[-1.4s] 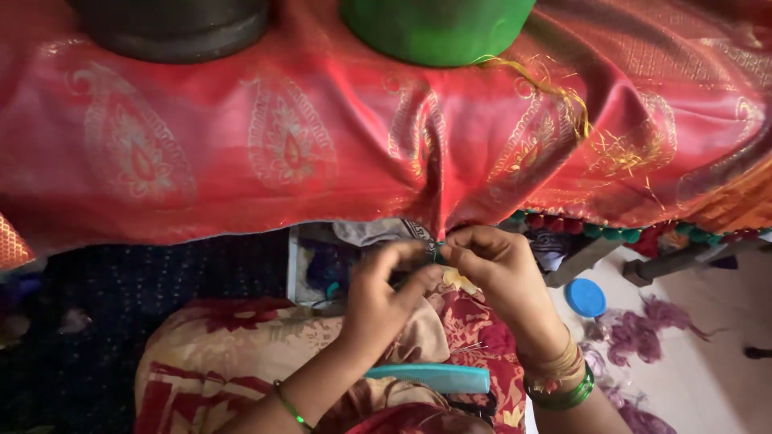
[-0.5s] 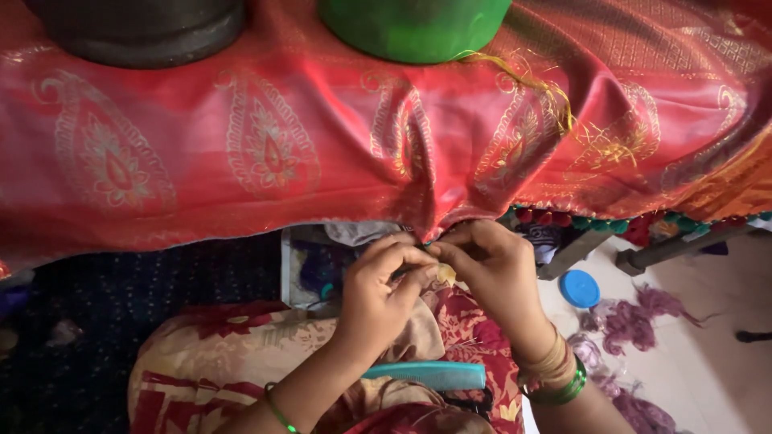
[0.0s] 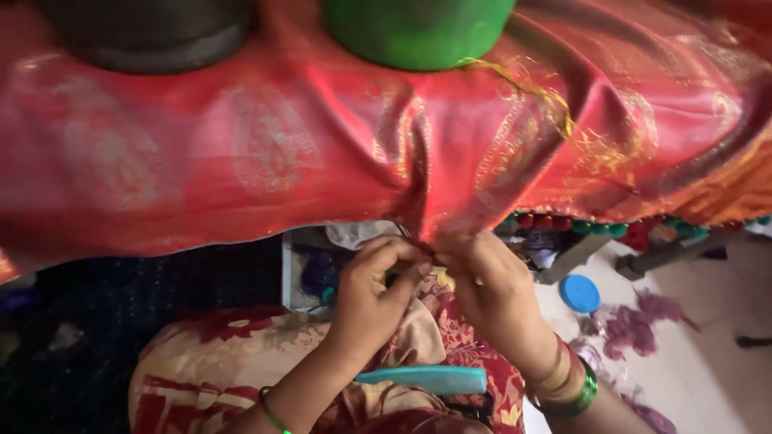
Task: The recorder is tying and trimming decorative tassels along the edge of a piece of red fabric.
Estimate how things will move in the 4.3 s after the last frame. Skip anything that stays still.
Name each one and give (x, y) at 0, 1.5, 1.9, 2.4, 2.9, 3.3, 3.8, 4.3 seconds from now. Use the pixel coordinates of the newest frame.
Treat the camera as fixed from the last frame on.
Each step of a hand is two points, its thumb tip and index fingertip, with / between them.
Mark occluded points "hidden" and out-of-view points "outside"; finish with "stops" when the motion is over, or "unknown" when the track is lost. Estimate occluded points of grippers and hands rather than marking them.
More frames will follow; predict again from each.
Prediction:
teal thread bundle with needle: (404, 270) hidden (417, 295) (400, 274) (408, 295) (401, 271) (392, 293) (412, 279)
left hand: (423, 264)/(418, 258) (429, 300)/(422, 284) (399, 325)/(385, 335) (382, 268)/(384, 247) (403, 265)/(403, 254) (398, 250)/(387, 252) (414, 267)/(414, 261) (401, 262)/(408, 242)
right hand: (449, 259)/(443, 243) (431, 278)/(431, 273) (440, 280)/(437, 277) (440, 275)/(439, 265) (452, 269)/(452, 263) (445, 264)/(436, 255) (441, 290)/(431, 279) (432, 231)/(425, 224)

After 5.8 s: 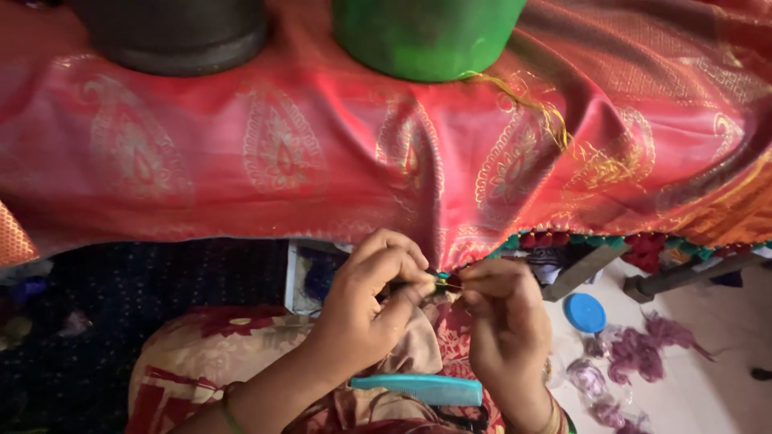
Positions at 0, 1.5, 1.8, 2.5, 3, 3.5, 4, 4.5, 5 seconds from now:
red fabric with gold paisley pattern: (381, 159) (364, 141) (358, 127) (376, 127) (357, 135) (345, 130) (343, 135) (354, 135) (345, 140)
black-handled scissors: hidden outside (529, 396) (505, 348) (545, 299) (534, 274) (508, 258) (513, 277) (468, 397)
teal thread bundle with needle: (404, 287) (412, 235) (406, 243) (394, 262) (396, 264) (391, 270) (405, 237) (409, 240) (352, 338)
small green tassel: (443, 277) (405, 236) (398, 239) (405, 248) (399, 237) (401, 227) (399, 234) (404, 236) (409, 213)
left hand: (430, 290)/(422, 281) (412, 249)/(411, 239) (399, 239)/(389, 245) (377, 231)/(370, 226) (387, 233)/(396, 215) (413, 231)/(420, 234) (413, 241)/(423, 245) (415, 246)/(422, 250) (357, 367)/(364, 373)
right hand: (465, 292)/(465, 286) outside/(508, 428) (538, 431)/(531, 423) (516, 404)/(517, 400) (574, 382)/(575, 342) (544, 341)/(561, 297) (519, 323)/(535, 275) (518, 334)/(541, 307) (518, 429)/(494, 401)

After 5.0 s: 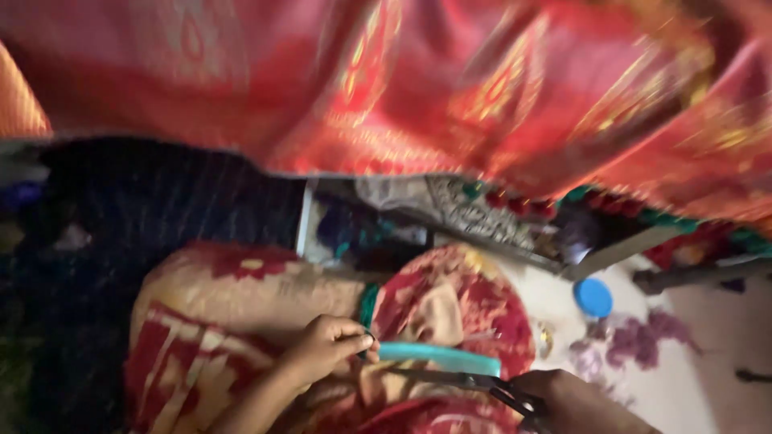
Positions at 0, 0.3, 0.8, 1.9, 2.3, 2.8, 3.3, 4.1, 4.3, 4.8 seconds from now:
red fabric with gold paisley pattern: (416, 82) (416, 82) (416, 82) (406, 80) (401, 77) (416, 76) (431, 93) (411, 88) (417, 80) (444, 79)
black-handled scissors: (473, 382) (450, 374) (450, 374) (450, 374) (450, 374) (450, 374) (450, 374) (450, 374) (450, 374) (437, 373)
teal thread bundle with needle: (368, 307) (356, 313) (375, 249) (611, 257) (469, 259) (443, 243) (464, 243) (457, 239) (549, 265) (535, 341)
left hand: (370, 337)/(376, 345) (349, 356)/(358, 362) (335, 271)/(337, 262) (429, 218)/(427, 197) (453, 182)/(467, 190) (431, 177)/(448, 190) (454, 218)/(455, 202) (430, 220)/(431, 219) (422, 215)/(432, 203) (478, 217)/(491, 218)
right hand: (529, 424)/(507, 392) (447, 337)/(443, 329) (417, 250)/(406, 236) (653, 260)/(650, 252) (496, 253)/(502, 249) (471, 245)/(475, 240) (469, 236)/(457, 235) (494, 256)/(492, 248) (557, 300)/(552, 288) (462, 404)/(461, 380)

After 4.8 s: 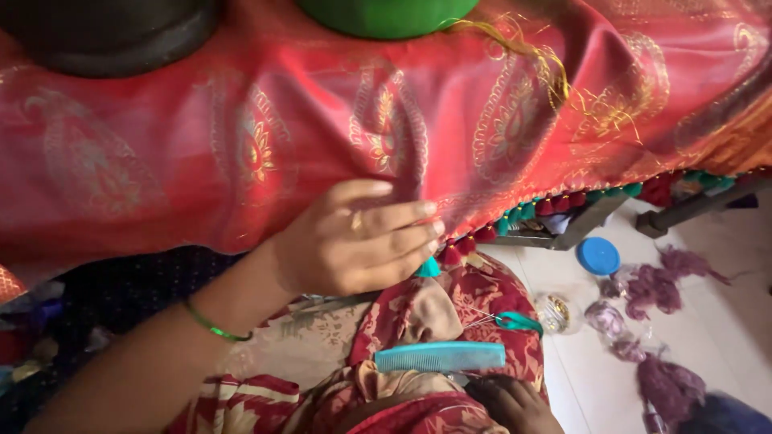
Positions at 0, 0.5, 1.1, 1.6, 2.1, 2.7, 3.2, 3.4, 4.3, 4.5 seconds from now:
red fabric with gold paisley pattern: (344, 133) (378, 101) (390, 107) (389, 108) (391, 113) (388, 111) (384, 106) (389, 106) (391, 116) (386, 118)
black-handled scissors: (461, 381) (556, 369) (580, 257) (591, 263) (609, 268) (611, 263) (609, 247) (600, 242) (595, 232) (612, 220)
small green tassel: (428, 266) (484, 180) (476, 182) (477, 189) (479, 195) (472, 191) (448, 165) (444, 164) (438, 183) (440, 187)
left hand: (413, 250)/(425, 248) (466, 199)/(476, 196) (468, 189)/(482, 183) (469, 194)/(471, 193) (470, 202)/(475, 199) (467, 203)/(475, 194) (452, 194)/(457, 180) (452, 187)/(461, 177) (448, 201)/(462, 195) (449, 201)/(462, 195)
right hand: (494, 405)/(486, 381) (577, 411)/(597, 383) (578, 347)/(617, 297) (593, 349)/(619, 305) (603, 347)/(636, 304) (601, 343)/(635, 300) (600, 335)/(636, 284) (600, 327)/(639, 274) (613, 310)/(649, 245) (621, 302)/(659, 246)

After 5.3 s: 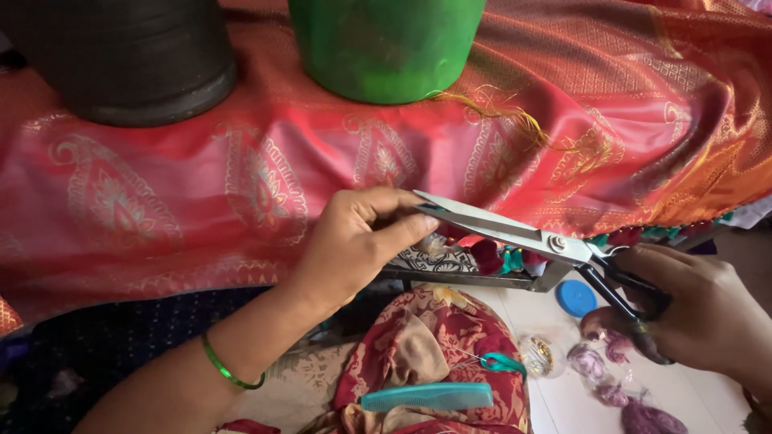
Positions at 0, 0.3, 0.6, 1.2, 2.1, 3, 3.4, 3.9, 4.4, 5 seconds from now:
red fabric with gold paisley pattern: (380, 154) (377, 150) (379, 151) (380, 149) (372, 165) (357, 178) (366, 168) (370, 175) stops
black-handled scissors: (560, 245) (575, 241) (566, 250) (594, 242) (561, 334) (435, 399) stops
teal thread bundle with needle: (501, 363) (501, 363) (501, 363) (501, 363) (501, 363) (501, 363) (501, 363) (501, 363) (463, 330) (522, 279)
small green tassel: (428, 209) (430, 210) (432, 213) (419, 198) hidden (402, 245) stops
left hand: (429, 222)/(439, 216) (430, 220)/(440, 215) (430, 224)/(439, 221) (410, 214)/(426, 211) (422, 314)/(437, 290) (331, 245)/(371, 245) (347, 257)/(359, 259) (353, 259)/(365, 260) (335, 296)/(350, 294) (403, 349)/(400, 336)
right hand: (586, 327)/(613, 263) (595, 320)/(617, 266) (596, 326)/(617, 268) (602, 325)/(638, 271) (592, 382)/(593, 340) (638, 203)/(625, 179) (556, 319)/(549, 299) (493, 305)/(489, 297) (463, 333)/(453, 321) (666, 232)/(634, 228)

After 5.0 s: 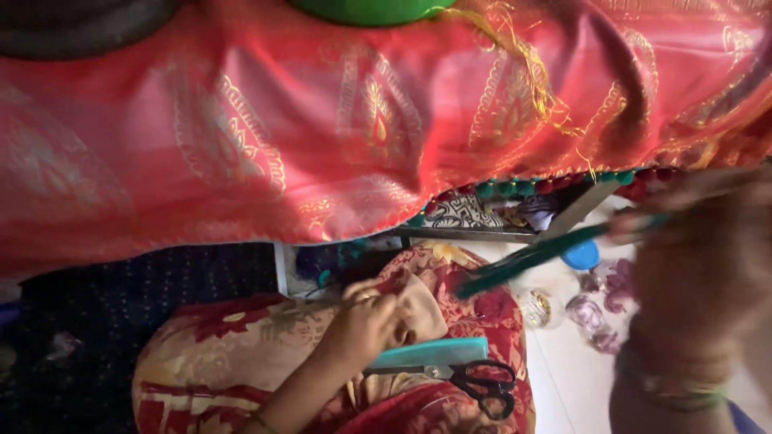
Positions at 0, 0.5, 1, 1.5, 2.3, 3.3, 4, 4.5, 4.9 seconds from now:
red fabric with gold paisley pattern: (374, 127) (355, 129) (346, 136) (346, 138) (364, 139) (357, 139) (349, 137) (350, 129) (334, 120)
teal thread bundle with needle: (543, 253) (402, 265) (408, 286) (413, 272) (423, 241) (403, 226) (446, 309) (379, 255) (359, 278)
left hand: (402, 316)/(399, 302) (387, 243)/(396, 239) (390, 257)/(395, 239) (390, 260)/(390, 229) (404, 254)/(415, 250) (392, 231)/(413, 226) (395, 260)/(395, 239) (394, 244)/(408, 246) (377, 220)/(382, 241)
right hand: (727, 203)/(684, 196) (425, 248)/(419, 245) (421, 252)/(415, 251) (420, 253)/(415, 256) (432, 246)/(430, 225) (501, 153)/(509, 152) (581, 362)/(557, 355) (435, 230)/(405, 233) (401, 226)/(391, 245)

